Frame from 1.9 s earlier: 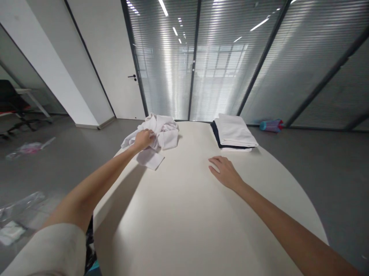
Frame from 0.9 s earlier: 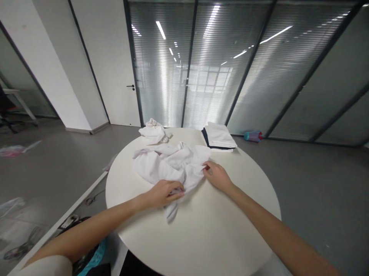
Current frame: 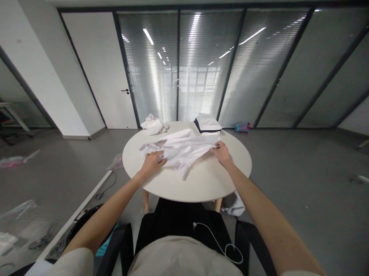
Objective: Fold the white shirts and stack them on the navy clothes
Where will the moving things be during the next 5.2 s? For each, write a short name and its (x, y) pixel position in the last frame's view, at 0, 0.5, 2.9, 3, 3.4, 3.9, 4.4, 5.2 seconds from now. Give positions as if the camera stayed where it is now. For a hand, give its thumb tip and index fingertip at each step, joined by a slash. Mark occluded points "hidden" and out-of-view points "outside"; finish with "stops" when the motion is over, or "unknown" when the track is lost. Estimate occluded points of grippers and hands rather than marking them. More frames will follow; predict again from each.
white button-up shirt: (182, 150) (184, 151) (181, 162) (182, 163) (184, 166) (184, 168) stops
left hand: (166, 159)/(166, 154) (175, 167)/(174, 170) (165, 140)/(167, 137) (170, 142)/(170, 137) (176, 147)/(172, 147) (173, 145)/(171, 144) stops
right hand: (214, 148)/(214, 147) (217, 143)/(216, 146) (196, 146)/(197, 143) (194, 147)/(196, 147) stops

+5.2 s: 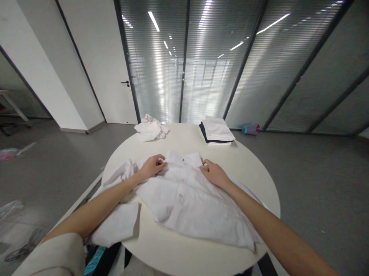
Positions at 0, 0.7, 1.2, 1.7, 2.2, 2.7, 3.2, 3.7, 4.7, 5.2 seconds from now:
white button-up shirt: (182, 199) (184, 194) (183, 194) (184, 193) (184, 192) (184, 192) (183, 192) (183, 192) hidden hidden

